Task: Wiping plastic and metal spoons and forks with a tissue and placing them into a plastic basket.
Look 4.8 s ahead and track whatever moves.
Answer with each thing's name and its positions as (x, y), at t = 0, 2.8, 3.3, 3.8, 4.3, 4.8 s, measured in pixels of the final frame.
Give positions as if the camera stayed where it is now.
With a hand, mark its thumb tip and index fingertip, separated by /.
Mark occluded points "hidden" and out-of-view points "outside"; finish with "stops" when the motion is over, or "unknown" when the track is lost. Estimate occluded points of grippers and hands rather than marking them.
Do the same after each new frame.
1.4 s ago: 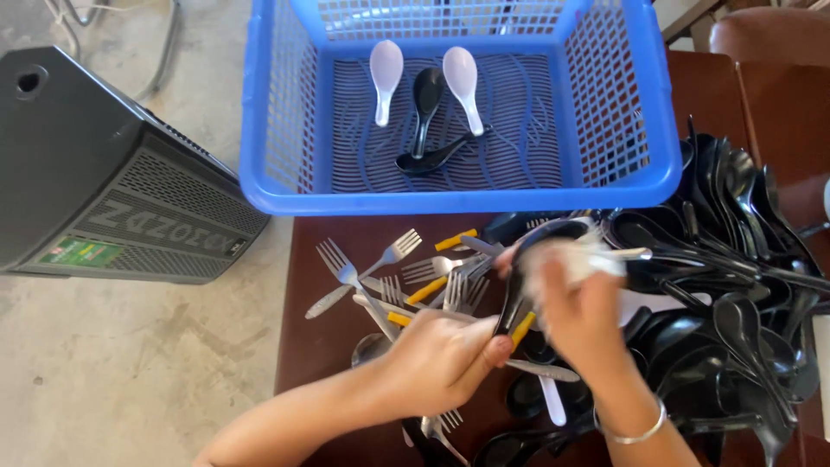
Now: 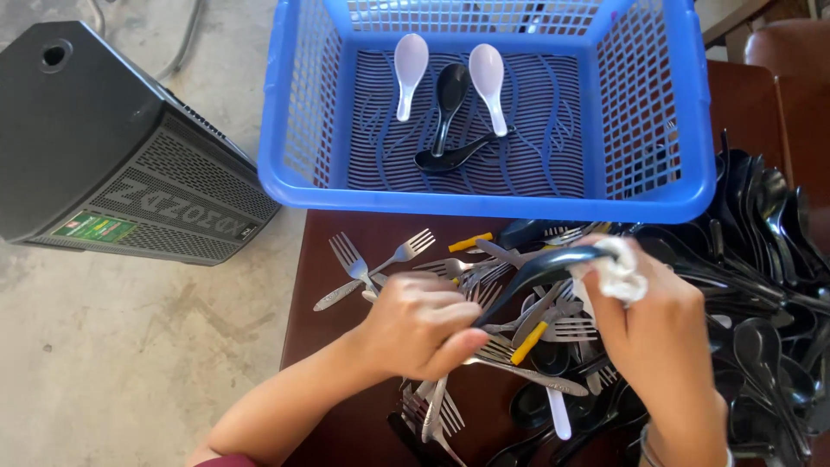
white tissue: (615, 272) hidden (583, 330) (667, 307) (691, 295) (659, 300)
black plastic soup spoon: (538, 270) (470, 53) stops
black plastic soup spoon: hidden hidden (579, 300) (593, 302) (584, 287) (585, 278)
left hand: (481, 330)/(454, 327) (523, 336)/(538, 310) (512, 366)/(531, 301) (511, 355)/(500, 371) (514, 363)/(485, 362) (511, 349)/(487, 352)
right hand: (596, 261)/(593, 244) (634, 247)/(629, 226) (571, 287)/(563, 255) (711, 292)/(693, 237) (635, 265)/(649, 239) (611, 271)/(652, 227)

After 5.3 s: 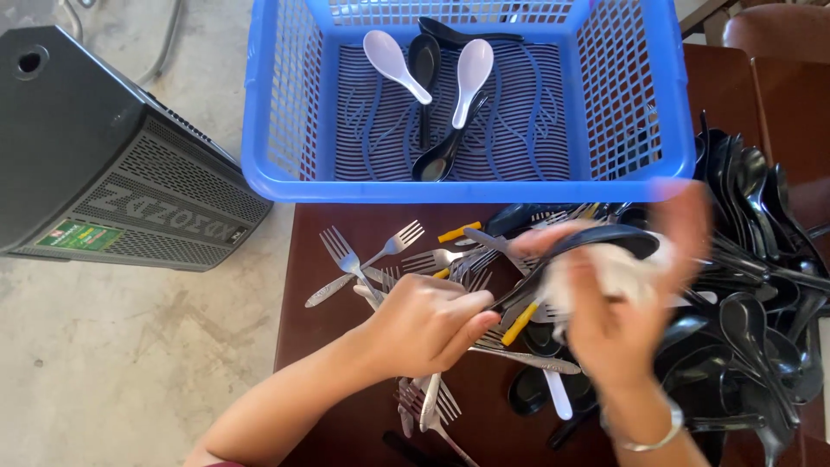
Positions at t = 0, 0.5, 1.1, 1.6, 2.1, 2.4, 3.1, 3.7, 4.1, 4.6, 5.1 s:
white tissue: (610, 275) (497, 364) (564, 295) (707, 281) (754, 245) (723, 265) (507, 334) (553, 287) (560, 335) (654, 323) (652, 297)
black plastic soup spoon: (571, 249) (454, 323) (534, 273) (429, 239) (403, 137) stops
long black plastic spoon: hidden hidden hidden hidden hidden hidden (441, 293) (486, 271) (507, 271) (527, 296) (524, 292)
long black plastic spoon: hidden hidden hidden hidden hidden hidden (407, 276) (429, 248) (455, 248) (477, 265) (477, 253)
left hand: (493, 319)/(466, 327) (423, 279)/(407, 281) (506, 360)/(494, 265) (438, 271)/(436, 236) (444, 294)/(449, 247) (460, 327)/(480, 331) (467, 314)/(479, 281) (466, 277)/(466, 298) (486, 286)/(482, 292) (504, 310)/(498, 295) (498, 312)/(493, 304)
right hand: (574, 250)/(638, 177) (520, 342)/(497, 275) (531, 279)/(550, 233) (665, 255)/(713, 194) (719, 234)/(732, 223) (687, 279)/(707, 262) (477, 309)/(488, 277) (554, 318)/(534, 291) (564, 295)/(599, 312) (619, 280)/(662, 239) (615, 246)/(696, 217)

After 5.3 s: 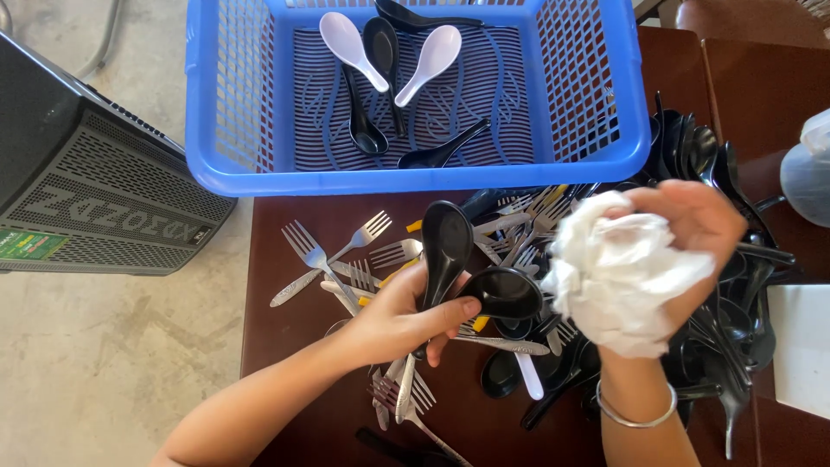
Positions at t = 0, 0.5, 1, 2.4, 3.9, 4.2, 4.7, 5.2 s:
white tissue: (620, 272) (499, 255) (568, 253) (657, 255) (484, 298) (526, 308) (492, 316) (644, 265)
long black plastic spoon: (497, 292) (513, 265) (532, 233) (590, 255) (540, 260) (470, 307) (436, 284) (484, 237)
long black plastic spoon: (445, 246) (427, 240) (459, 266) (447, 355) (430, 327) (373, 295) (340, 329) (395, 233)
left hand: (472, 305)/(468, 293) (465, 287)/(463, 261) (474, 299)/(483, 263) (481, 347)/(485, 314) (444, 312)/(430, 291) (432, 312)/(411, 280) (407, 307)/(398, 273) (413, 250)/(417, 222)
right hand: (638, 224)/(675, 200) (477, 277)/(494, 213) (647, 269)/(563, 184) (633, 246)/(621, 218) (514, 295)/(490, 275) (515, 306)/(516, 291) (485, 336)/(510, 287) (620, 264)/(618, 250)

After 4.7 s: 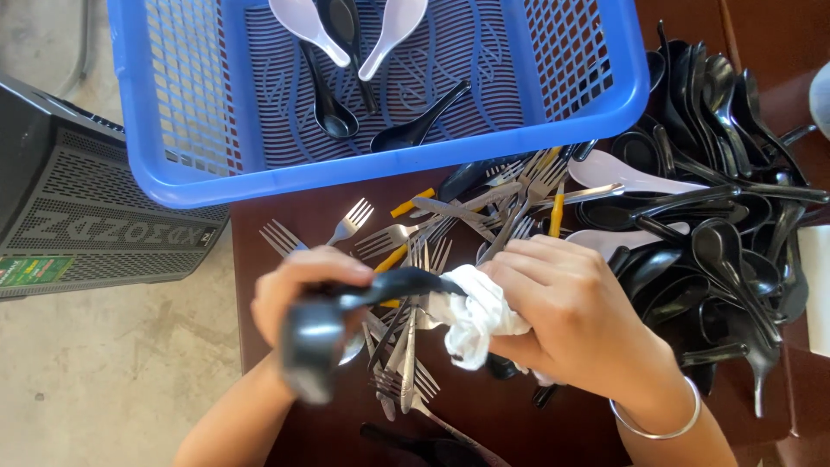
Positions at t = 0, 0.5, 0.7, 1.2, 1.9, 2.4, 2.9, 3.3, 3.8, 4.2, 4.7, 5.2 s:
white tissue: (475, 311) (639, 238) (693, 166) (540, 241) (636, 235) (557, 219) (491, 232) (638, 182) (577, 236) (505, 289) (458, 334) (464, 284)
long black plastic spoon: (412, 283) (462, 224) (520, 114) (443, 21) stops
long black plastic spoon: (311, 344) (365, 231) (362, 221) (437, 260) (574, 239) (550, 185) (504, 160) (545, 202) (501, 235) (457, 297) (433, 306) (455, 252)
left hand: (384, 310)/(369, 276) (385, 248)/(388, 216) (371, 248)/(389, 207) (404, 275)/(454, 242) (461, 324)/(475, 328) (485, 345)/(460, 327) (450, 300)/(434, 296) (443, 305)/(426, 307) (398, 277)/(391, 278) (410, 314)/(396, 309) (410, 289)/(417, 290) (457, 334)/(443, 307)
right hand: (470, 333)/(492, 278) (611, 240)/(610, 223) (666, 184)/(645, 191) (499, 261)/(489, 214) (718, 209)/(642, 193) (601, 220)/(533, 218) (486, 239)/(472, 229) (609, 191)/(620, 162) (567, 247)/(596, 214) (535, 281)/(538, 251) (468, 355)/(465, 320) (458, 295)/(454, 247)

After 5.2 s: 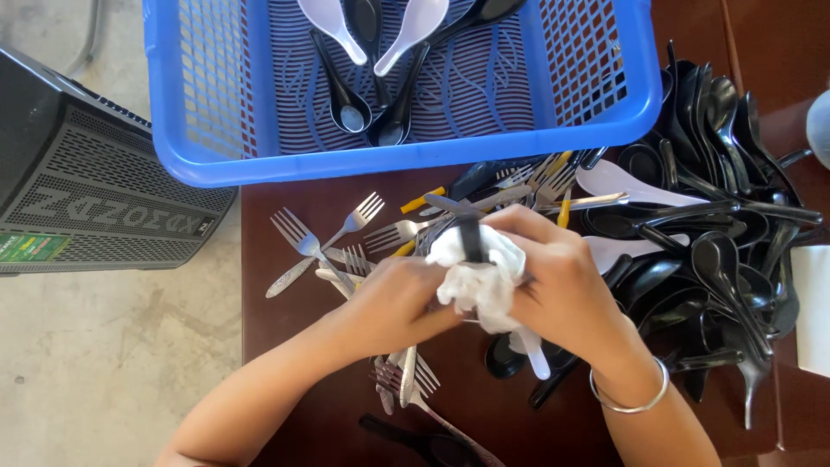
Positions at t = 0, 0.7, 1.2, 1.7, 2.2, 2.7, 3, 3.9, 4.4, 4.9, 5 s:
white tissue: (480, 272) (542, 254) (785, 199) (583, 175) (629, 173) (607, 187) (605, 186) (647, 223) (652, 222) (674, 207) (685, 196)
long black plastic spoon: (469, 244) (473, 261) (459, 201) (445, 136) (429, 67) stops
left hand: (468, 324)/(454, 298) (448, 278)/(442, 263) (418, 254)/(421, 223) (461, 268)/(445, 213) (484, 315)/(496, 264) (486, 309)/(495, 259) (483, 307)/(493, 260) (478, 305)/(482, 262) (477, 304)/(478, 260) unknown
right hand: (473, 283)/(471, 236) (510, 265)/(512, 234) (679, 197)/(686, 177) (577, 189)/(579, 170) (661, 197)/(661, 179) (586, 186)/(624, 183) (575, 191)/(628, 203) (645, 247)/(654, 219) (645, 237)/(661, 220) (663, 223)/(678, 207) (666, 213)/(681, 198)

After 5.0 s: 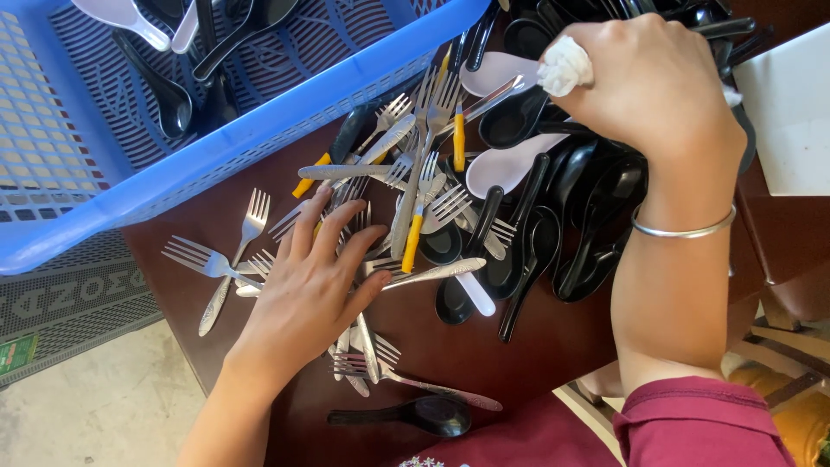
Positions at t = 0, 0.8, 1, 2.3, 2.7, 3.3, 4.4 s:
white tissue: (564, 67) (577, 76) (561, 87) (356, 183) (371, 170) (318, 236) (295, 204)
bunch of black plastic spoons: hidden hidden hidden (287, 248) (327, 264) (254, 240) (280, 260)
right hand: (552, 94)/(562, 71) (557, 109)/(588, 72) (547, 117)/(580, 87) (331, 230)/(349, 165) (373, 161)/(400, 115) (359, 271)/(290, 179) (332, 252)/(298, 193)

